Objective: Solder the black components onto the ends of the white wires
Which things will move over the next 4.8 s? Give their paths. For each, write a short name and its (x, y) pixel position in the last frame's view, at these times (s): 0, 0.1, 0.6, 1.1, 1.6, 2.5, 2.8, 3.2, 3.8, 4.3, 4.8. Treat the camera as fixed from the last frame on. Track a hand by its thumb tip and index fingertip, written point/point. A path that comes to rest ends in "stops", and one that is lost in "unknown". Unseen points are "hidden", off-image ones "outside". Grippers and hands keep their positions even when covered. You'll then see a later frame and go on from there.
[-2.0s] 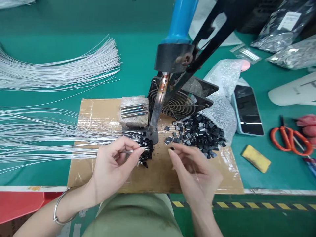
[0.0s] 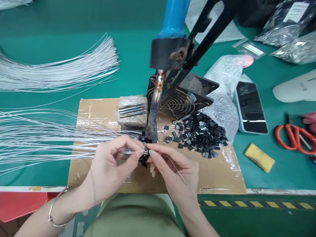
thin silver solder wire: (179, 172) (179, 173) (167, 151) (182, 174) (184, 168) (184, 169) (184, 169) (182, 169) stops
small bunch of white wires: (81, 149) (82, 149) (82, 145) (83, 139) (85, 136) (85, 137) stops
small black component: (147, 150) (147, 150) (146, 144) (148, 137) stops
left hand: (142, 150)/(143, 157) (142, 149)/(144, 156) (142, 144)/(142, 151) (143, 137)/(143, 142) (144, 134)/(145, 139) (145, 134)/(144, 139) stops
right hand: (150, 153)/(147, 148) (153, 153)/(147, 147) (174, 152)/(168, 158) (162, 152)/(166, 162) (165, 147)/(169, 159) (163, 148)/(168, 159) (163, 148)/(167, 159) stops

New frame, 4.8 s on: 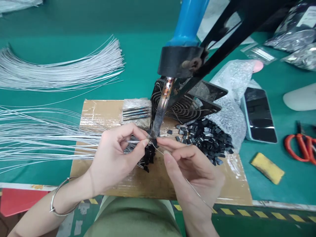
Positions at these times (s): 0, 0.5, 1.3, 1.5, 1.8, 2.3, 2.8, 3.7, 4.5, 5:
thin silver solder wire: (185, 177) (183, 178) (179, 178) (179, 178) (178, 178) (178, 178) (177, 178) stops
right hand: (165, 152)/(169, 165) (165, 152)/(167, 164) (162, 155)/(164, 165) (162, 155)/(164, 165) (161, 155)/(163, 164) (159, 157)/(162, 164) stops

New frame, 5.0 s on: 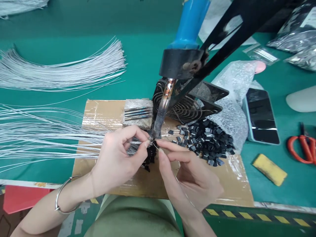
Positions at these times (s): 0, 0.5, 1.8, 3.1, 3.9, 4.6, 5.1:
thin silver solder wire: (176, 175) (189, 176) (209, 181) (168, 186) (175, 186) (179, 175) (179, 174)
small bunch of white wires: (86, 138) (80, 139) hidden hidden hidden hidden hidden
small black component: (154, 142) (145, 143) hidden hidden hidden hidden hidden
small bunch of white wires: hidden hidden (58, 90) (69, 143) (77, 150) (84, 155) (84, 155)
left hand: (146, 143)/(148, 148) (137, 143)/(139, 149) (102, 85)/(106, 89) (127, 155)/(120, 165) (144, 165)/(141, 178) (145, 158)/(145, 169) (147, 157)/(144, 167)
right hand: (159, 155)/(161, 162) (174, 150)/(175, 156) (193, 147)/(193, 156) (146, 168)/(147, 177) (153, 163)/(150, 176) (153, 159)/(152, 168) (158, 157)/(151, 159)

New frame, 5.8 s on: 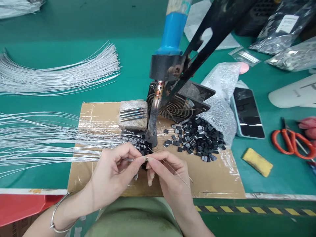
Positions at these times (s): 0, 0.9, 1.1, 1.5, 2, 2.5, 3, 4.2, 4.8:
thin silver solder wire: (174, 170) (177, 169) (181, 167) (180, 167) (173, 169) (173, 166) (179, 166) (199, 167) (180, 171)
small bunch of white wires: (83, 158) (82, 158) (82, 158) (82, 157) (83, 156) (83, 157) (83, 156) (83, 154) (83, 152)
small black component: hidden hidden hidden hidden hidden hidden hidden (166, 145) (149, 153)
left hand: (143, 157)/(141, 168) (141, 155)/(142, 164) (142, 155)/(143, 164) (143, 153)/(141, 161) (142, 153)/(141, 161) (141, 154)/(141, 162) (141, 154)/(142, 161) (141, 154)/(142, 159) (143, 154)/(145, 162)
right hand: (150, 160)/(148, 162) (151, 157)/(148, 160) (151, 156)/(148, 159) (154, 154)/(147, 155) (150, 156)/(147, 156) (150, 156)/(147, 159) (151, 157)/(147, 157) (172, 148)/(171, 146) (152, 150)/(150, 152)

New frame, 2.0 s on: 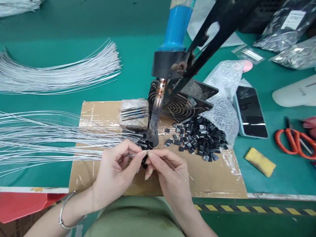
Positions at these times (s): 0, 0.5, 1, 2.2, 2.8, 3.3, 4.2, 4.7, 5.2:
thin silver solder wire: (175, 169) (175, 166) (181, 165) (201, 167) (182, 170) (179, 171) (174, 162) (178, 174) (178, 171)
small bunch of white wires: (84, 155) (84, 156) (84, 155) (84, 153) (84, 151) (86, 150) (86, 148) (88, 144) (88, 138)
small black component: hidden hidden hidden (167, 144) (150, 152) (150, 154) (151, 148) (152, 143) (151, 139)
left hand: (143, 152)/(142, 160) (142, 153)/(142, 161) (142, 153)/(143, 160) (142, 153)/(143, 158) (145, 153)/(146, 161) (145, 154)/(148, 162) (146, 148)/(146, 155) (145, 144)/(147, 151) (145, 139)/(146, 145)
right hand: (151, 156)/(148, 156) (151, 155)/(148, 158) (152, 156)/(148, 156) (173, 147)/(172, 145) (154, 149)/(151, 151) (153, 149)/(152, 154) (178, 152)/(168, 136) (167, 158)/(169, 168) (162, 154)/(166, 164)

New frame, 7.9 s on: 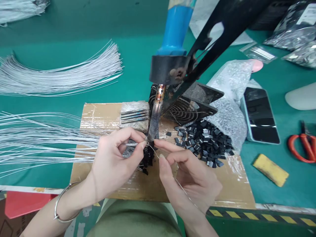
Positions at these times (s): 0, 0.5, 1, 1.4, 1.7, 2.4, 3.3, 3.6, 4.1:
right hand: (161, 157)/(163, 168) (161, 160)/(162, 170) (158, 159)/(161, 168) (158, 159)/(161, 168) (160, 161)/(163, 172) (157, 159)/(158, 166) (158, 157)/(157, 165) stops

